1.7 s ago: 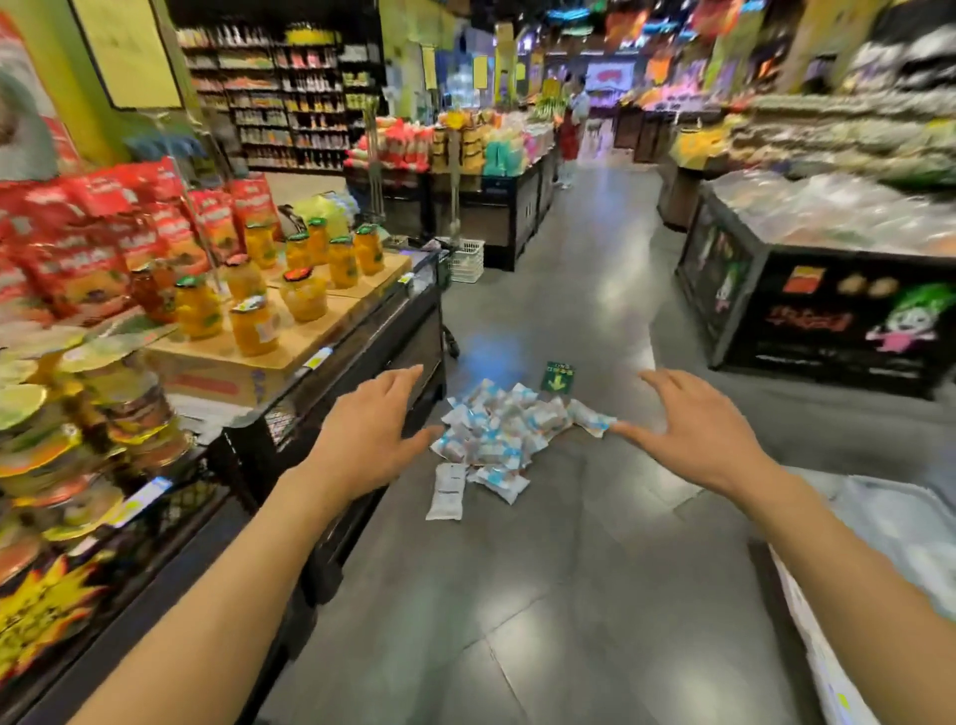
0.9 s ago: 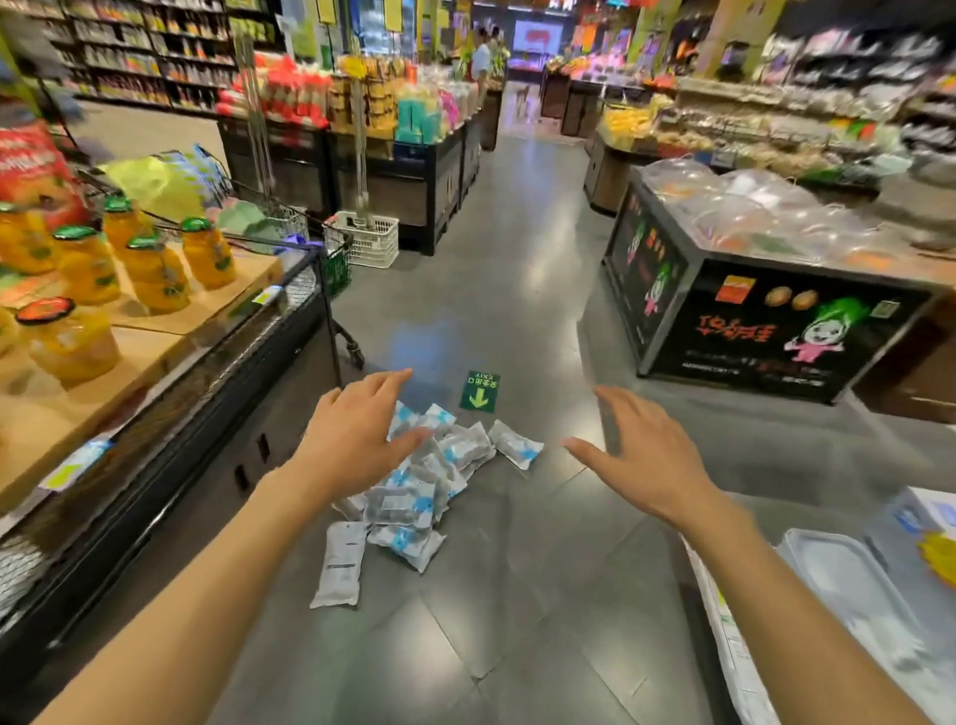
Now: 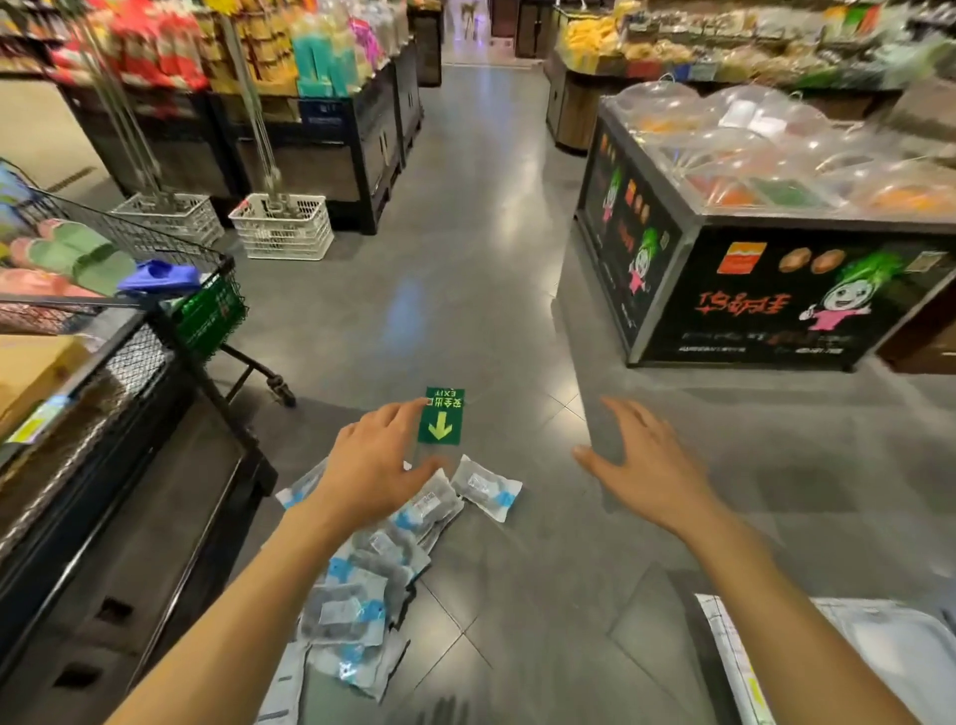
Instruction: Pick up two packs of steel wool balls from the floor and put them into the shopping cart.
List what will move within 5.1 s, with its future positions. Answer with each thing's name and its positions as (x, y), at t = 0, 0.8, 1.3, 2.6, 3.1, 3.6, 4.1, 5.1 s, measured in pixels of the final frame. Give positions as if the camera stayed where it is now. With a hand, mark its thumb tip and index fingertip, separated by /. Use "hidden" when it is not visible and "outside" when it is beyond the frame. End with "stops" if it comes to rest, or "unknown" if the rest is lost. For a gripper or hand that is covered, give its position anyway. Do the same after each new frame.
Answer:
steel wool pack, white and blue: (487, 487) (487, 487) (487, 487) (488, 492) (484, 466) (486, 353) (469, 217) (31, 646)
steel wool pack, white and blue: (426, 507) (426, 507) (426, 507) (431, 505) (433, 461) (409, 362) (351, 199) outside
left hand: (442, 452)/(421, 393) (434, 363)/(416, 348) (435, 461)/(421, 448) (439, 508)/(427, 495) (439, 459)/(428, 451) (410, 355)/(400, 348) (360, 193)/(340, 187) unknown
right hand: (576, 442)/(602, 390) (494, 362)/(503, 342) (470, 445)/(476, 426) (477, 479)/(478, 479) (480, 454)/(479, 452) (475, 333)/(476, 331) (450, 178)/(459, 175) outside

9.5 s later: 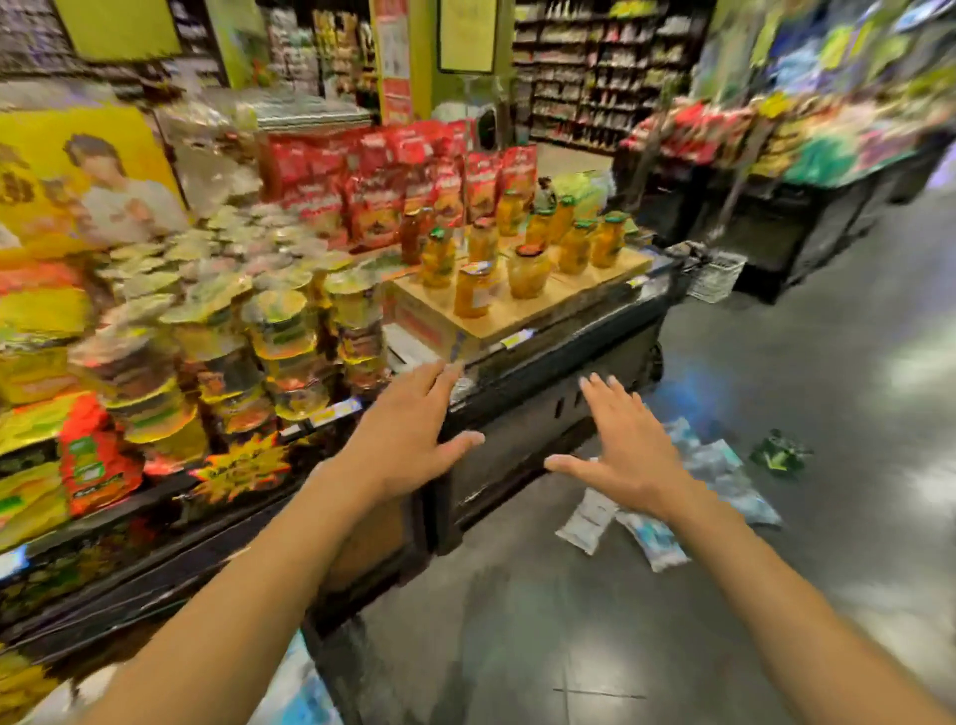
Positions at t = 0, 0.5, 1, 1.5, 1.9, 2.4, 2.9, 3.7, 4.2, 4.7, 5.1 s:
steel wool pack, white and blue: hidden (659, 502) (659, 502) (659, 502) (659, 502) (654, 502) (655, 516) (655, 497) (708, 412) (764, 263) (727, 244)
steel wool pack, white with printed label: (589, 520) (589, 520) (589, 520) (589, 520) (589, 520) (589, 520) (589, 519) (610, 481) (658, 389) (694, 240) (655, 227)
left hand: (487, 431)/(456, 355) (723, 372)/(713, 315) (724, 321)/(719, 290) (686, 374)/(676, 358) (628, 463)/(622, 446) (614, 482)/(606, 465) (597, 506)/(577, 491) (614, 485)/(609, 476) (664, 396)/(654, 384) (700, 252)/(682, 240) (664, 238)/(635, 226)
right hand: (552, 453)/(582, 374) (799, 422)/(868, 383) (785, 346)/(836, 320) (736, 375)/(756, 370) (660, 477)/(677, 463) (645, 498)/(661, 486) (642, 506)/(656, 505) (654, 488)/(656, 490) (710, 403)/(712, 404) (766, 252)/(765, 261) (722, 231)/(719, 235)

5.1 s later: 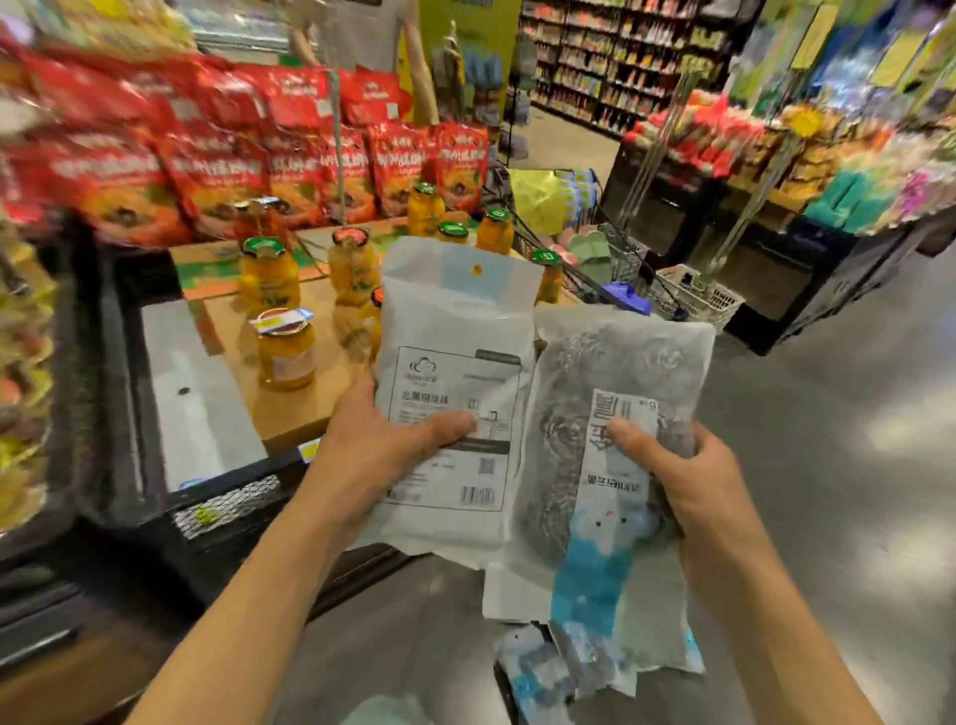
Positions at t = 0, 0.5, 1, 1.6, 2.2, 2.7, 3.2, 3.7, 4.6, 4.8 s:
steel wool pack, white and blue: (605, 478) outside hidden hidden hidden outside outside outside hidden hidden
steel wool pack, white with printed label: (448, 407) hidden hidden hidden hidden hidden hidden outside hidden hidden
left hand: (475, 427)/(439, 371) outside unknown
right hand: (611, 429)/(617, 416) outside unknown

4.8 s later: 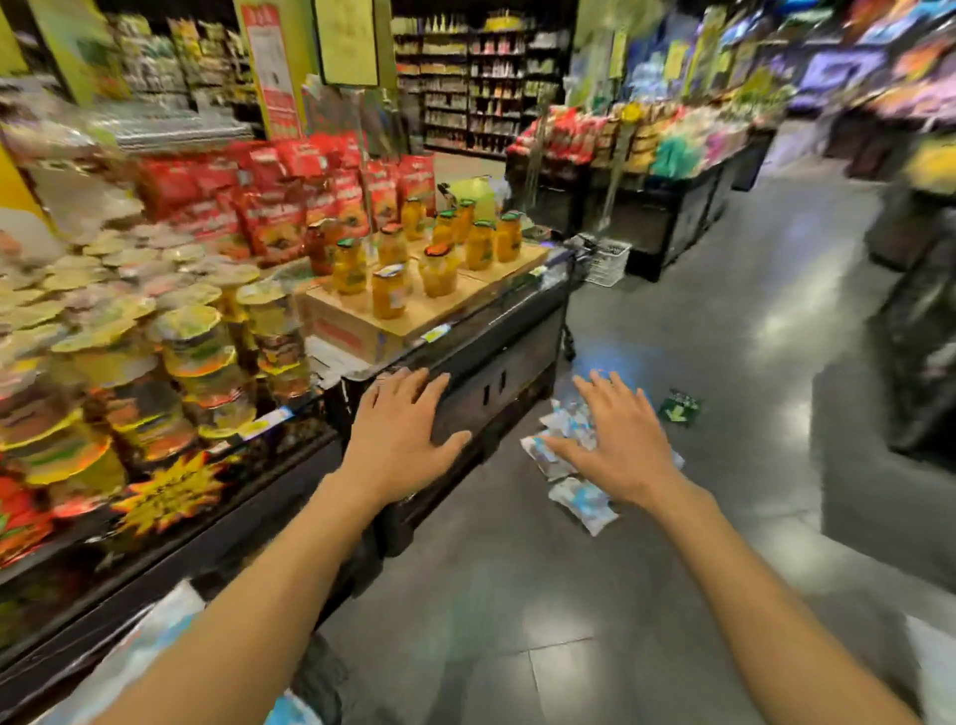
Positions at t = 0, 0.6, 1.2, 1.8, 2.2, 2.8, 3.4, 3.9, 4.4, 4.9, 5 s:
steel wool pack, white and blue: hidden (602, 469) (602, 469) (602, 469) (602, 469) (602, 470) (605, 471) (605, 457) (611, 428) (683, 271) (694, 242)
steel wool pack, white and blue: hidden hidden hidden (572, 438) (572, 438) (572, 438) (558, 448) (559, 449) (573, 403) (630, 240) (637, 212)
left hand: (471, 430)/(446, 370) (626, 361)/(609, 338) (627, 321)/(615, 314) (602, 388)/(596, 379) (589, 439)/(584, 430) (582, 451)/(579, 443) (550, 454)/(537, 453) (558, 456)/(550, 457) (566, 416)/(563, 411) (619, 267)/(616, 262) (627, 238)/(622, 234)
right hand: (540, 434)/(575, 373) (696, 383)/(733, 353) (678, 323)/(701, 323) (625, 402)/(640, 392) (610, 448)/(621, 439) (603, 465)/(616, 454) (603, 466)/(609, 467) (606, 453)/(606, 455) (612, 422)/(615, 424) (682, 265)/(690, 270) (693, 239)/(702, 241)

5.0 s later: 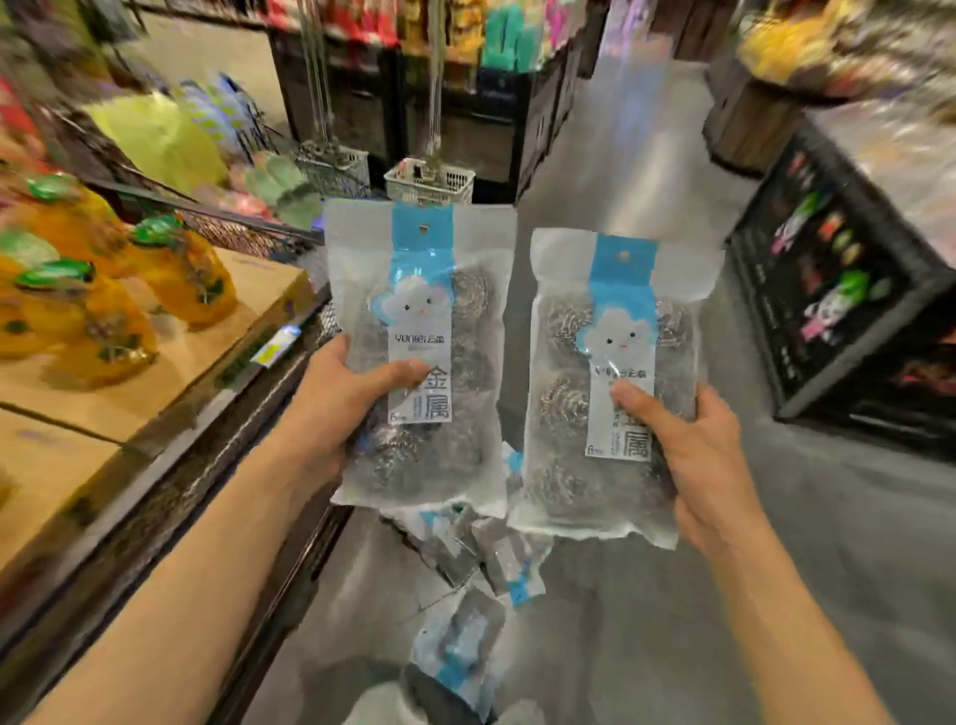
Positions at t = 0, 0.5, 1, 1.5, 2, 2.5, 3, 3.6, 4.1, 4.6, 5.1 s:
steel wool pack, white and blue: (612, 386) (655, 424) hidden hidden hidden hidden hidden hidden hidden hidden hidden
steel wool pack, white and blue: (423, 359) (228, 506) hidden hidden hidden hidden hidden hidden hidden hidden hidden
left hand: (424, 377)/(411, 344) (352, 444)/(313, 353) unknown
right hand: (613, 390)/(631, 371) (670, 440)/(680, 381) unknown

